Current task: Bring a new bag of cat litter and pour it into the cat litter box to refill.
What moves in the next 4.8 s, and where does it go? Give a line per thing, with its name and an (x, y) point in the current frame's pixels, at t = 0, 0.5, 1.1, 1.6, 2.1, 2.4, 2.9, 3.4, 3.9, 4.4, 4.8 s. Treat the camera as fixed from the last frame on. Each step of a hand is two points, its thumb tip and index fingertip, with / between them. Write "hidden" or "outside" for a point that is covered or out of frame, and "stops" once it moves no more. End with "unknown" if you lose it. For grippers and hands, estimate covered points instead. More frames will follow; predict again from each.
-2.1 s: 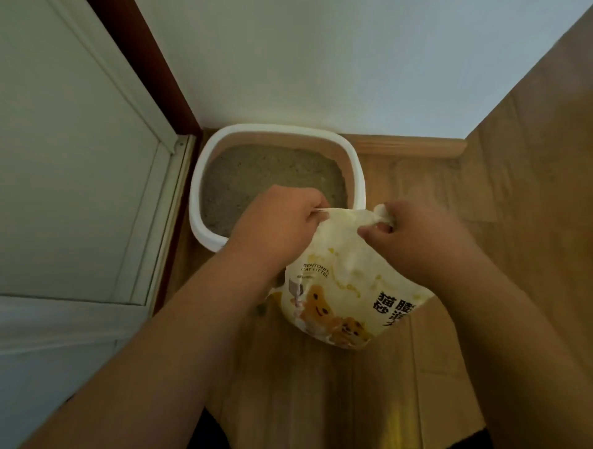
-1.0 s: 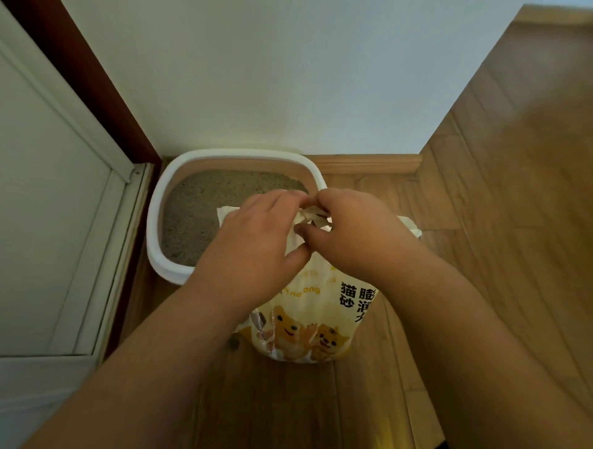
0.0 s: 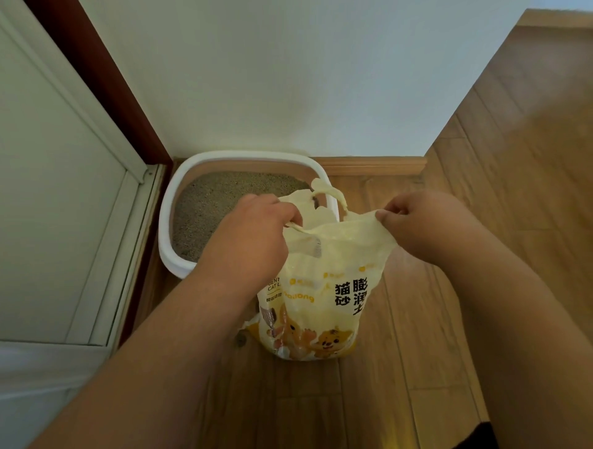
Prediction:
yellow cat litter bag: (318, 285) (336, 284) (337, 283) (336, 304) (331, 299) (329, 303) (317, 310) (310, 309) (308, 300) (320, 285) (318, 273)
left hand: (271, 224)/(300, 219) (337, 290)/(351, 236) (357, 280)/(350, 215) (358, 259)/(343, 248) (345, 236)/(335, 238) (342, 252)/(357, 209) (338, 244)/(330, 244) (336, 242)/(330, 240) (329, 233)/(325, 233) (344, 208)/(342, 210) (327, 174)/(326, 173)
right hand: (381, 209)/(380, 217) (350, 214)/(355, 234) (349, 210)/(351, 224) (350, 223)/(344, 237) (341, 217)/(337, 234) (356, 221)/(345, 202) (354, 293)/(335, 265) (345, 354)/(342, 295) (335, 358)/(333, 310) (343, 354)/(341, 308) (375, 332)/(379, 308)

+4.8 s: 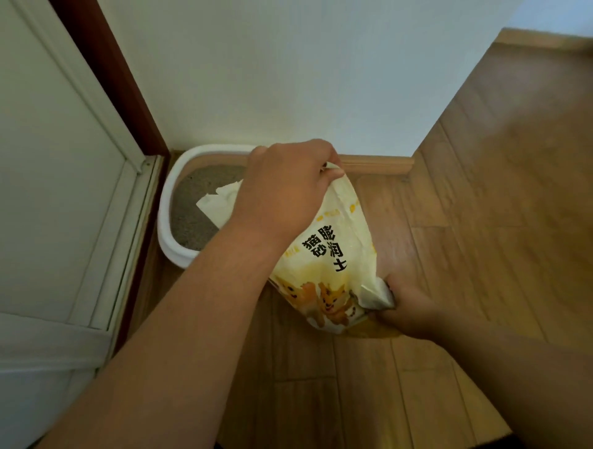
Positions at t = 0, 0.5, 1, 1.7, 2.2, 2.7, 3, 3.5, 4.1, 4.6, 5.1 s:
yellow cat litter bag: (322, 255) (311, 251) (308, 246) (323, 244) (329, 200) (311, 211) (312, 211) (306, 217) (307, 219) (309, 223) (296, 223)
left hand: (341, 158)/(338, 158) (303, 158)/(303, 159) (294, 157)/(305, 154) (305, 154)/(324, 153) (276, 91)/(294, 83) (238, 124)/(251, 118) (227, 130)/(242, 123) (207, 150)/(223, 143) (209, 150)/(224, 142) (211, 146)/(225, 138) (189, 157)/(203, 149)
right hand: (371, 313)/(375, 291) (372, 290)/(373, 277) (369, 305)/(369, 277) (379, 273)/(376, 274) (409, 235)/(405, 239) (393, 228)/(390, 228) (396, 223)/(392, 222) (392, 215)/(389, 211) (397, 215)/(395, 214) (397, 210)/(394, 208) (384, 208)/(383, 205)

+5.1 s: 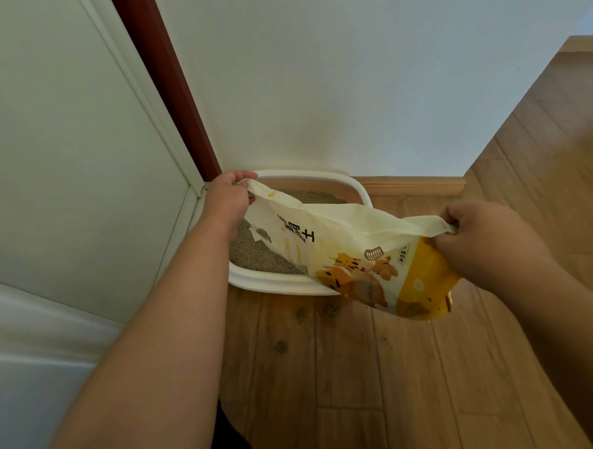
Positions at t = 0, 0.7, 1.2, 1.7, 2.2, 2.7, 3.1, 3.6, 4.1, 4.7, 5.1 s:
yellow cat litter bag: (343, 245) (351, 249) (351, 250) (362, 260) (368, 269) (375, 275) (388, 286) (387, 291) (385, 284) (409, 276) (423, 267)
left hand: (244, 184)/(257, 176) (249, 187)/(264, 181) (248, 189)/(263, 182) (274, 178)/(292, 174) (325, 188)/(343, 188) (335, 194)/(355, 190) (349, 198)/(368, 193) (373, 216)/(382, 210) (295, 230)/(303, 204) (307, 223)/(303, 221) (327, 214)/(324, 222)
right hand: (435, 232)/(434, 229) (440, 230)/(439, 230) (440, 233)/(441, 230) (455, 248)/(455, 246) (456, 273)/(455, 270) (461, 296)/(459, 287) (387, 246)/(389, 204) (384, 233)/(380, 223) (392, 230)/(385, 223) (449, 216)/(434, 209) (478, 214)/(460, 204)

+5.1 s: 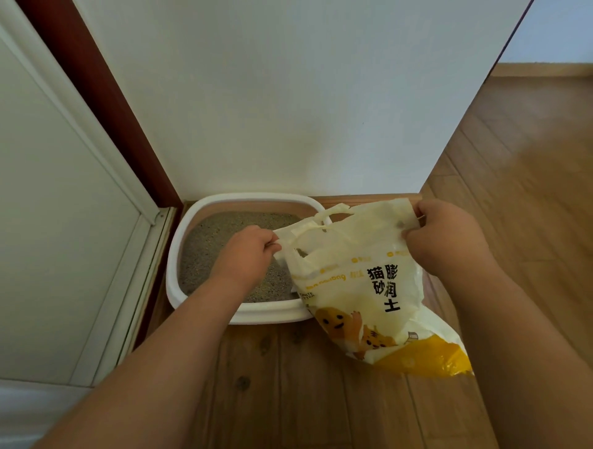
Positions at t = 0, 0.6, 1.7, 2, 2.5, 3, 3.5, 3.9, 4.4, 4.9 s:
yellow cat litter bag: (372, 292) (393, 283) (389, 274) (387, 277) (388, 275) (395, 275) (394, 267) (387, 260) (384, 230) (367, 184)
left hand: (277, 240)/(276, 248) (329, 232)/(329, 229) (366, 223)/(363, 228) (356, 218)/(347, 224) (364, 242)/(346, 213) (390, 258)/(366, 221) (375, 223)/(372, 227) (359, 207)/(361, 206) (357, 181)/(355, 185) (339, 151)/(339, 148)
right hand: (419, 236)/(402, 226) (459, 222)/(445, 208) (486, 208)/(465, 193) (390, 226)/(398, 204) (437, 216)/(421, 220) (441, 225)/(422, 219) (446, 218)/(470, 167) (464, 218)/(477, 199) (462, 172)/(453, 176) (437, 133)/(431, 133)

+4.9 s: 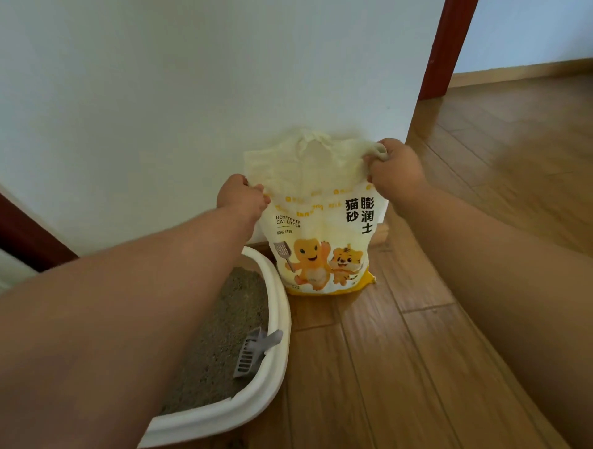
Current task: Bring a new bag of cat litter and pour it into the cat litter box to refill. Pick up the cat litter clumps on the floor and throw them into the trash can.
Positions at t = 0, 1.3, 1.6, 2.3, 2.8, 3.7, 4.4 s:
yellow cat litter bag: (320, 220) (348, 213) stops
left hand: (257, 193)/(255, 189) (111, 335)/(112, 303) (36, 441)/(42, 402) outside outside (3, 448)/(66, 430) outside/(72, 446)
right hand: (371, 156)/(366, 157) (181, 282)/(201, 242) (104, 383)/(134, 331) outside outside outside outside

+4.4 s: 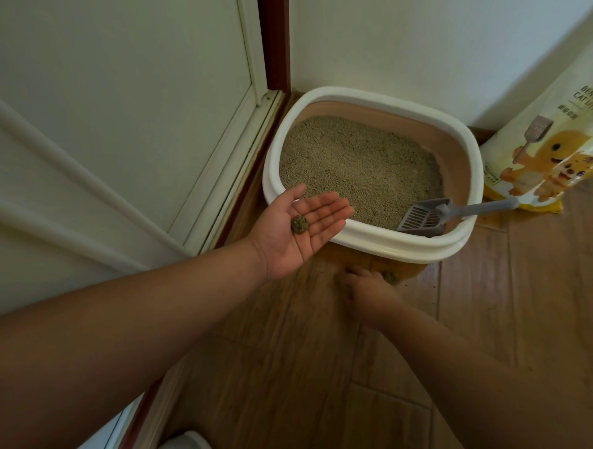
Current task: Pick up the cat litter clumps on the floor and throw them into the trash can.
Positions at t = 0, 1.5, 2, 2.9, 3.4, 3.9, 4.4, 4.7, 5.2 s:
smallest litter clump: (347, 276) (288, 217) (297, 219) (287, 212) (290, 214) (295, 210) (297, 211) (300, 211) (310, 212)
larger litter clump: (391, 278) hidden hidden (342, 217) (296, 229) (295, 231) (296, 231) (299, 232) (306, 228)
left hand: (307, 188)/(340, 204) (304, 206)/(325, 201) (313, 208)/(336, 204) (299, 199)/(321, 199) (298, 189)/(328, 202) (304, 193)/(328, 201) (306, 193)/(331, 200) stops
right hand: (349, 300)/(337, 272) (342, 217)/(341, 217) (375, 293)/(383, 260) (335, 225)/(345, 210) (297, 238)/(299, 227) (372, 211)/(368, 224) (371, 314)/(371, 296) (382, 312)/(373, 310) (336, 200)/(335, 192)

